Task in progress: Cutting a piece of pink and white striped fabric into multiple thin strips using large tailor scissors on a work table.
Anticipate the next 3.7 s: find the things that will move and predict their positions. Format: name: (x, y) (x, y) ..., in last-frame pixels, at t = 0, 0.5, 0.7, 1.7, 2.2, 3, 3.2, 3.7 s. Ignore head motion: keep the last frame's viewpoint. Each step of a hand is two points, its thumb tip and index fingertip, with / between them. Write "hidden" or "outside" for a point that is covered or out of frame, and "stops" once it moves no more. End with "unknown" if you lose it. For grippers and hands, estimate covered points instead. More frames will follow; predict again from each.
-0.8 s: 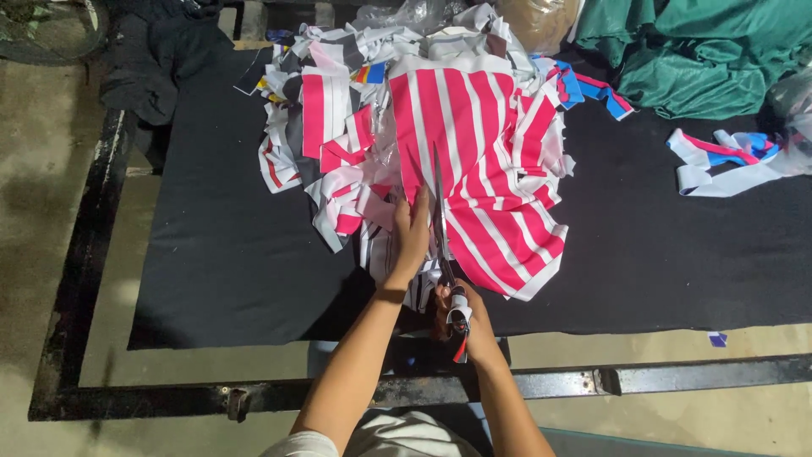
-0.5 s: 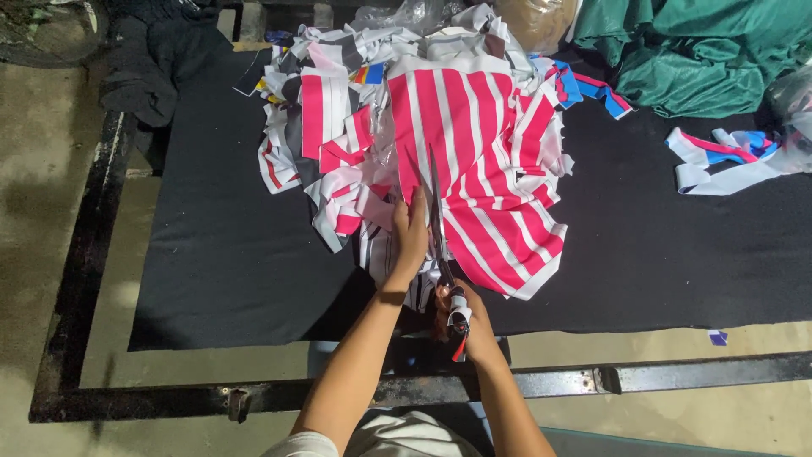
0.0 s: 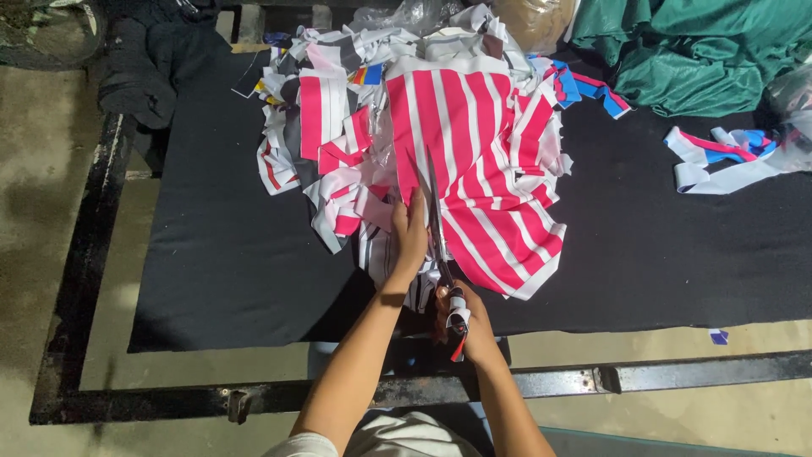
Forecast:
large tailor scissors: (443, 267) (444, 268) (444, 270) (443, 270) (443, 269) (443, 269) (444, 269) (483, 318)
left hand: (417, 200)/(423, 200) (417, 194)/(423, 212) (421, 193)/(425, 219) (418, 196)/(419, 220) (416, 196)/(416, 222) (416, 194)/(419, 219) (415, 195)/(418, 221) (412, 198)/(411, 192)
right hand: (434, 285)/(439, 306) (435, 286)/(442, 306) (436, 285)/(442, 306) (435, 287)/(437, 307) (436, 290)/(439, 309) (438, 289)/(441, 309) (437, 289)/(441, 309) (504, 357)/(496, 329)

